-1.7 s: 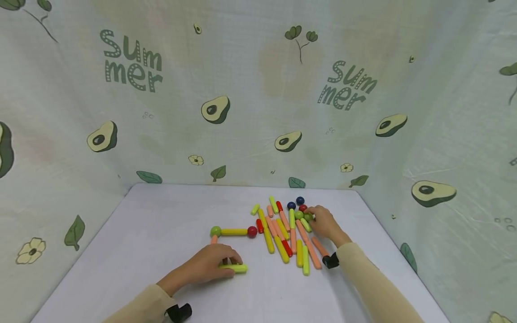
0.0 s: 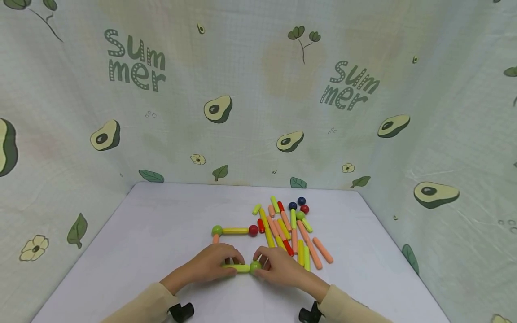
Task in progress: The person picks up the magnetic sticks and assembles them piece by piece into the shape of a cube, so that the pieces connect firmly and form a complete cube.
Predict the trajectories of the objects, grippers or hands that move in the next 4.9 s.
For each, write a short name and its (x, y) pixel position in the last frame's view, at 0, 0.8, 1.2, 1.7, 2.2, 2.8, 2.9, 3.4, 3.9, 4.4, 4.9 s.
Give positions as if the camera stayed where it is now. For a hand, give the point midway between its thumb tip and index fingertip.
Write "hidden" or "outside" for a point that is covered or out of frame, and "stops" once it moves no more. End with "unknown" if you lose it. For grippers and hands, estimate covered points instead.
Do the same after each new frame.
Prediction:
yellow magnetic stick: (270, 239) (270, 239) (270, 239) (269, 240) (270, 240) (269, 247) (269, 247) (264, 247) (259, 247) (254, 247) (253, 246)
right hand: (254, 272) (254, 272) (268, 241) (265, 235) (267, 237) (266, 244) (265, 246) (262, 245) (258, 245) (254, 245) (253, 246)

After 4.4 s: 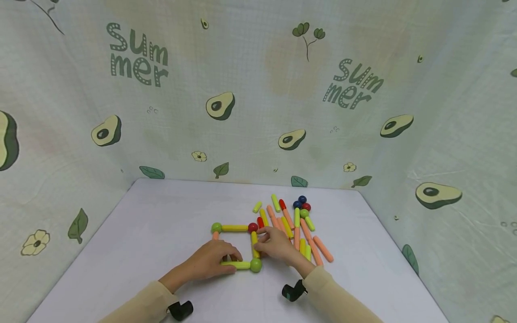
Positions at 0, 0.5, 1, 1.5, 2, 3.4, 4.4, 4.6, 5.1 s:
right hand: (255, 243) (255, 244) (271, 235) (292, 234) (306, 240) (308, 259) (302, 251) (292, 249) (287, 249)

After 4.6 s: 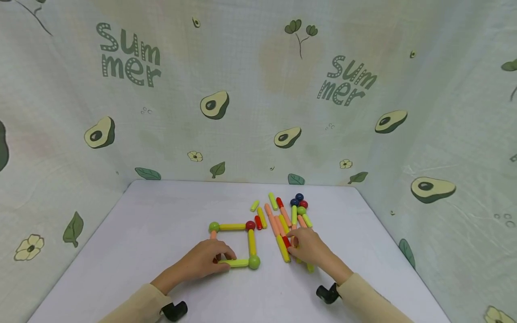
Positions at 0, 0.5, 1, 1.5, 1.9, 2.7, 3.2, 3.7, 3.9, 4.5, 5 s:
short red magnetic stick: (287, 242) (287, 242) (289, 241) (261, 234) (234, 235) (222, 236) stops
left hand: (233, 269) (233, 269) (231, 263) (216, 227) (215, 230) (214, 231) (216, 230) (221, 238) stops
right hand: (289, 247) (285, 247) (287, 247) (262, 240) (234, 239) (222, 239) (224, 241) (223, 241) (227, 239) (275, 243) (277, 245)

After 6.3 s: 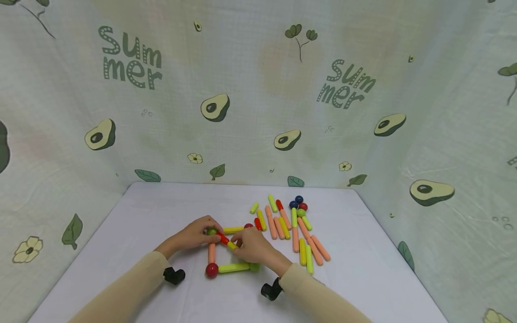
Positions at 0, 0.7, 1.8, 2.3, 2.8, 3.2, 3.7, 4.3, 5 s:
pink magnetic stick: (212, 251) (212, 251) (212, 251) (212, 251) (213, 236) stops
red magnetic ball: (212, 270) (212, 270) (212, 270) (212, 270) (214, 263) (211, 259) stops
pink magnetic stick: (295, 240) (295, 240) (295, 240) (295, 240) (296, 240) (296, 240) (295, 241) (295, 240) (261, 241)
left hand: (221, 241) (221, 240) (221, 241) (221, 246) (229, 271) (226, 267) stops
right hand: (232, 251) (232, 250) (258, 240) (298, 237) (295, 233) (294, 234) (291, 236) (292, 237) (261, 242)

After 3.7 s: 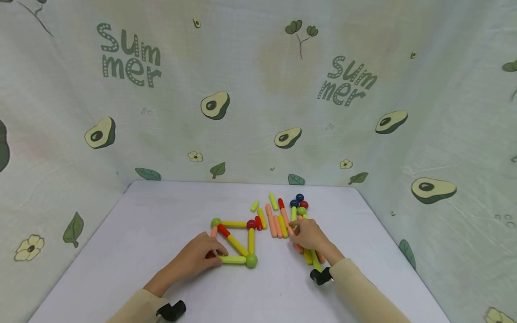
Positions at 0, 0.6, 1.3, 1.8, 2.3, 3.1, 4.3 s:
red magnetic ball: (211, 256) (211, 255) (211, 256) (210, 256) hidden hidden (203, 246)
pink magnetic stick: (295, 240) (295, 239) (261, 239) (253, 246) (253, 245) (250, 246) (248, 246)
left hand: (224, 264) (225, 264) (225, 263) (224, 263) (234, 256) (237, 264) (249, 252)
right hand: (291, 234) (293, 236) (261, 240) (253, 247) (254, 244) (251, 245) (310, 205)

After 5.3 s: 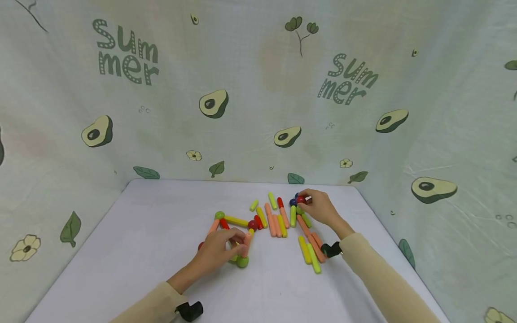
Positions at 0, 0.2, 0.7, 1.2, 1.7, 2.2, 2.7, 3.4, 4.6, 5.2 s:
lime magnetic stick: (233, 260) (233, 259) hidden hidden hidden (217, 252) (216, 251) (216, 251) hidden (216, 251)
green magnetic ball: (242, 261) (242, 262) (233, 258) (232, 258) (227, 260) (227, 260) (226, 259) (227, 259) hidden (227, 259)
yellow magnetic stick: (250, 233) (250, 238) (243, 239) (241, 242) (238, 244) (238, 243) (239, 241) (239, 241) hidden (239, 241)
yellow magnetic stick: (233, 242) (231, 243) (227, 240) (228, 241) (223, 241) (223, 235) (222, 238) (223, 237) hidden (222, 238)
pink magnetic stick: (246, 245) (245, 245) (237, 241) (237, 242) (230, 243) (230, 244) (228, 243) (228, 243) hidden (228, 243)
red magnetic ball: (301, 199) (283, 202) (248, 220) (241, 226) (235, 228) (233, 227) (230, 226) (230, 226) hidden (230, 226)
lime magnetic stick: (292, 216) (292, 216) (292, 216) (292, 216) (292, 216) (292, 216) (292, 216) (292, 218) (290, 223) (264, 216)
left hand: (247, 248) (246, 247) (239, 245) (238, 247) (232, 244) (233, 232) stops
right hand: (300, 203) (282, 207) (248, 224) (241, 230) (236, 231) (241, 228) (294, 215) (294, 221) (291, 228) (268, 219)

